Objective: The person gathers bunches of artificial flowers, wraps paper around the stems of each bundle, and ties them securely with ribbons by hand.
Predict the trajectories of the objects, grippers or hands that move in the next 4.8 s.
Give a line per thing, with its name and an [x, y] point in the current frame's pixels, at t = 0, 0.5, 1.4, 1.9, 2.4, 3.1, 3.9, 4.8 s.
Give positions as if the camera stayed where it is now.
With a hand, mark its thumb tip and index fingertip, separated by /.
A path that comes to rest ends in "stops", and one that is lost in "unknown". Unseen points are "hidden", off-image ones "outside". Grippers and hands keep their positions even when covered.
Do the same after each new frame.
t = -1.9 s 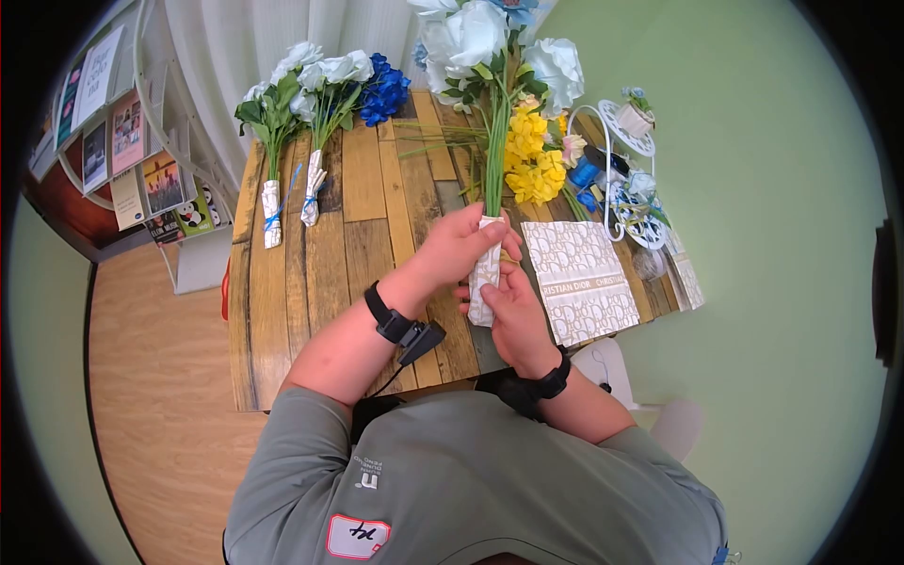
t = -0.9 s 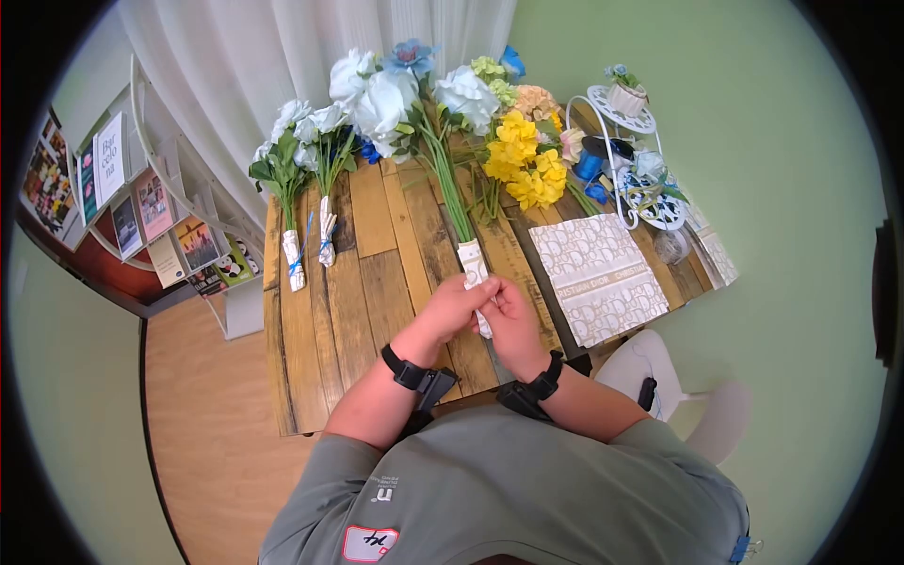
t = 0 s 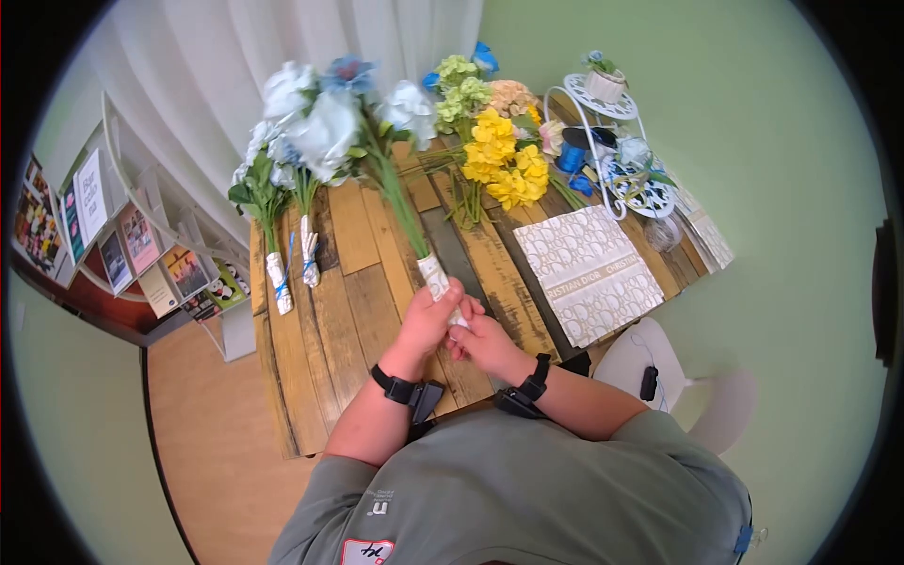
pale blue flower bouquet with paper-wrapped stems: [387, 181] [398, 190] [408, 211] [408, 209] [399, 215] [384, 220] [363, 245] [372, 232]
thin blue ribbon: [643, 347] [643, 347] [643, 347] [692, 332] [737, 315] [549, 364] [470, 323] [478, 368]
left hand: [460, 285]/[465, 303] [442, 274]/[446, 293] [435, 265]/[436, 288] [437, 264]/[439, 287] [433, 265]/[436, 288] [445, 284]/[459, 296] [424, 289]/[441, 298] [421, 274]/[430, 300]
right hand: [452, 328]/[449, 334] [450, 336]/[451, 329] [653, 336]/[651, 333] [648, 341]/[645, 340] [716, 306]/[714, 309] [532, 297]/[532, 301] [481, 306]/[471, 294] [494, 353]/[484, 345]

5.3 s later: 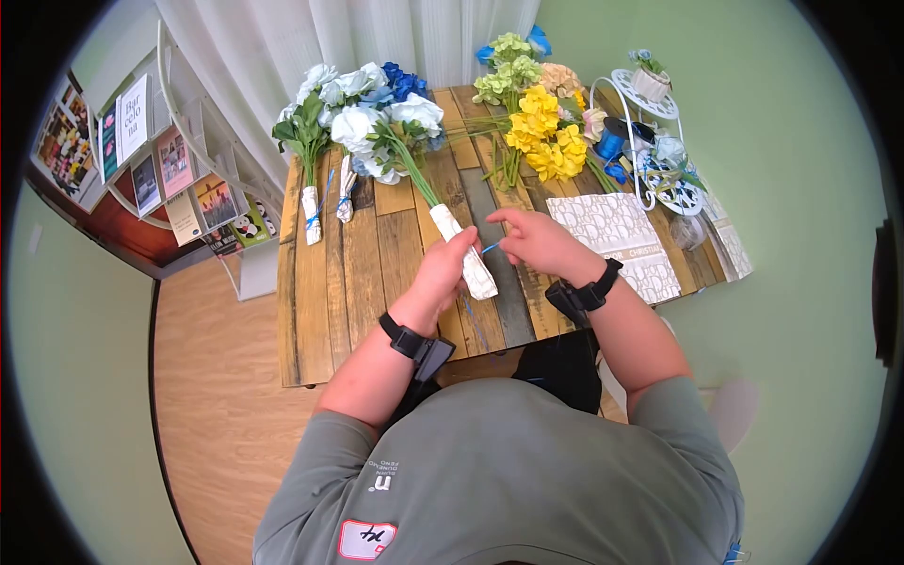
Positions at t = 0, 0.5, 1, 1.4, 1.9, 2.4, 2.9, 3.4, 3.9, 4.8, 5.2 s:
pale blue flower bouquet with paper-wrapped stems: [417, 175] [419, 182] [410, 180] [410, 156] [404, 121] [395, 133] [393, 152] [414, 145] [386, 167] [388, 166] [408, 178]
thin blue ribbon: [490, 249] [539, 202] [550, 193] [478, 297] [515, 235] [488, 218] [489, 220] [493, 247] [482, 234] [491, 250] [483, 258]
left hand: [470, 229]/[480, 247] [464, 231]/[476, 249] [465, 224]/[476, 242] [481, 186]/[492, 203] [477, 212]/[477, 236] [475, 162]/[487, 189] [485, 190]/[492, 213] [494, 211]/[495, 233] [469, 188]/[482, 217] [484, 209]/[491, 237] [485, 223]/[488, 244]
right hand: [504, 244]/[497, 234] [557, 193]/[555, 204] [625, 147]/[601, 153] [475, 410]/[485, 413] [618, 169]/[626, 186] [474, 346]/[484, 342] [521, 250]/[529, 261] [538, 215]/[546, 231] [499, 327]/[496, 334] [492, 278]/[496, 287] [487, 287]/[484, 286]

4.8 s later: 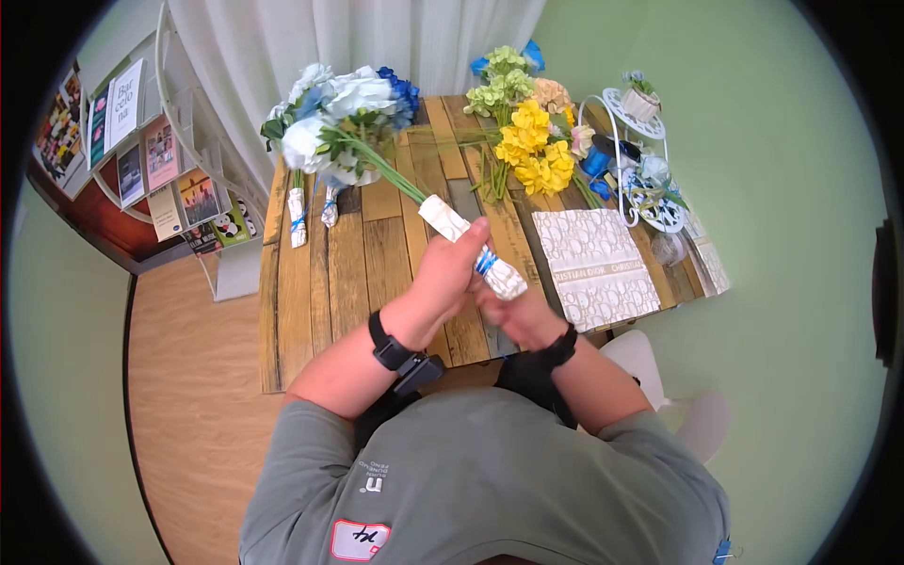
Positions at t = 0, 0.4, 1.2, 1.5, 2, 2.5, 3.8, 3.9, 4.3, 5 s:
pale blue flower bouquet with paper-wrapped stems: [387, 172] [402, 185] [406, 194] [391, 184] [382, 180] [408, 195] [414, 207] [417, 205] [438, 212] [434, 182]
thin blue ribbon: [486, 263] [477, 270] [476, 281] [477, 274] [476, 284] [470, 302] [452, 301] [449, 301] [435, 302] [424, 298]
left hand: [481, 221]/[486, 249] [476, 235]/[478, 256] [476, 239]/[473, 267] [478, 237]/[480, 257] [478, 252]/[477, 267] [474, 264]/[476, 283] [456, 284]/[452, 294] [452, 285]/[448, 293] [432, 287]/[418, 276] [417, 296]/[410, 295]
right hand: [482, 289]/[485, 298] [478, 299]/[475, 297] [497, 287]/[496, 299] [473, 323]/[462, 318] [489, 295]/[479, 296] [499, 271]/[495, 284] [501, 271]/[502, 279] [487, 277]/[484, 286] [445, 280]/[438, 291] [421, 276]/[418, 286]

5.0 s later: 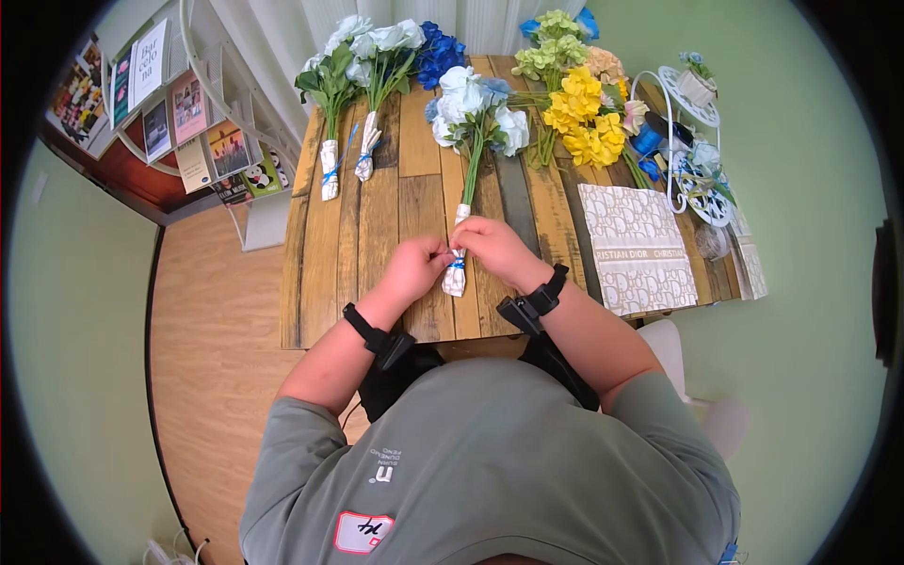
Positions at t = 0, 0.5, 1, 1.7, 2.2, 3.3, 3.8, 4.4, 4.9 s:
thin blue ribbon: [458, 263] [459, 262] [465, 221] [464, 215] [466, 217] [462, 211] [461, 214] [464, 220] [461, 225]
left hand: [450, 259]/[443, 257] [456, 259]/[452, 263] [468, 221]/[463, 219] [465, 222]/[460, 221] [461, 222]/[457, 220] [455, 212]/[461, 199] [461, 214]/[453, 215] [455, 213]/[459, 218] [454, 211]/[457, 217]
right hand: [456, 239]/[453, 249] [443, 238]/[442, 250] [469, 187]/[462, 194] [466, 203]/[466, 204] [467, 198]/[465, 204] [464, 199]/[460, 202] [463, 202]/[459, 206] [467, 206]/[462, 207] [465, 210]/[464, 213]

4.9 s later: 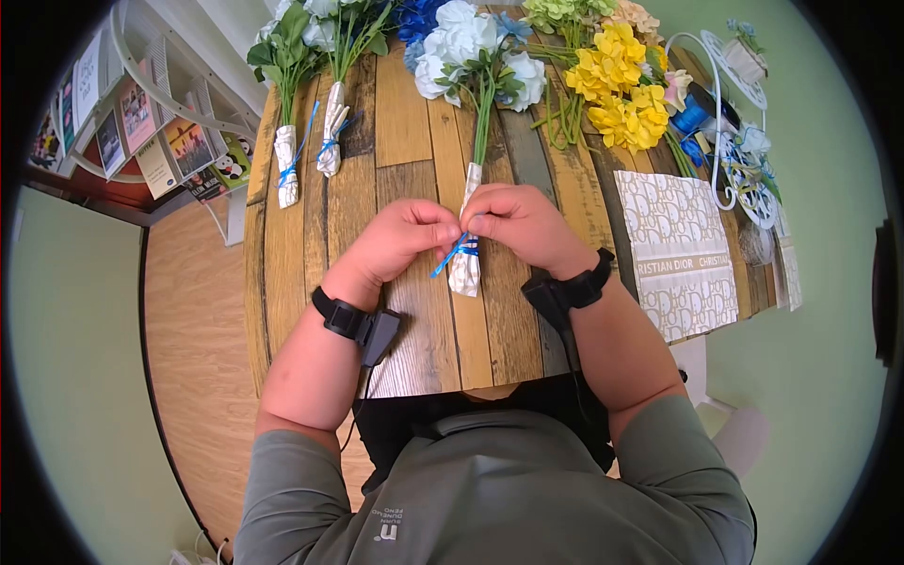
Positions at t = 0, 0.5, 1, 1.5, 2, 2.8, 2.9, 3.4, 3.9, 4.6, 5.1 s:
thin blue ribbon: [465, 247] [471, 244] [465, 236] [468, 241] [469, 240] [468, 247] [468, 248] [469, 242] [470, 236] [476, 221] [477, 237]
left hand: [454, 226]/[459, 233] [468, 239]/[461, 240] [454, 221]/[447, 222] [453, 218]/[459, 211] [460, 228]/[459, 229] [466, 233]/[463, 234] [468, 235]/[462, 236] [460, 223]/[460, 210] [459, 222]/[455, 225] [438, 226]/[435, 242] [456, 226]/[453, 239]
right hand: [470, 226]/[468, 229] [471, 227]/[464, 224] [468, 220]/[461, 216] [463, 220]/[457, 214] [469, 214]/[462, 215] [470, 221]/[463, 222] [469, 220]/[464, 222] [467, 223]/[459, 221] [474, 213]/[467, 212] [488, 194]/[482, 191] [485, 196]/[478, 207]

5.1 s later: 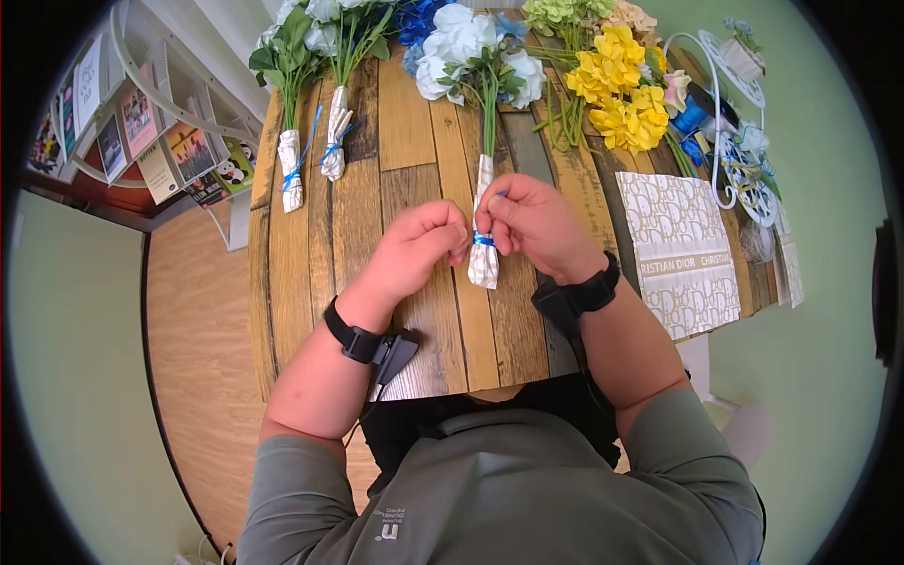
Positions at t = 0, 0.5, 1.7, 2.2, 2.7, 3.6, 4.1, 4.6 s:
left hand: [462, 228]/[459, 241] [459, 234]/[458, 244] [465, 226]/[468, 212] [459, 217]/[455, 216] [459, 224]/[455, 223] [447, 234]/[451, 216] [469, 229]/[466, 215] [466, 220]/[467, 220]
right hand: [491, 198]/[484, 209] [476, 210]/[473, 217] [474, 218]/[470, 231] [473, 218]/[474, 225] [478, 213]/[476, 219] [474, 217]/[472, 220] [473, 218]/[473, 219] [477, 210]/[474, 213]

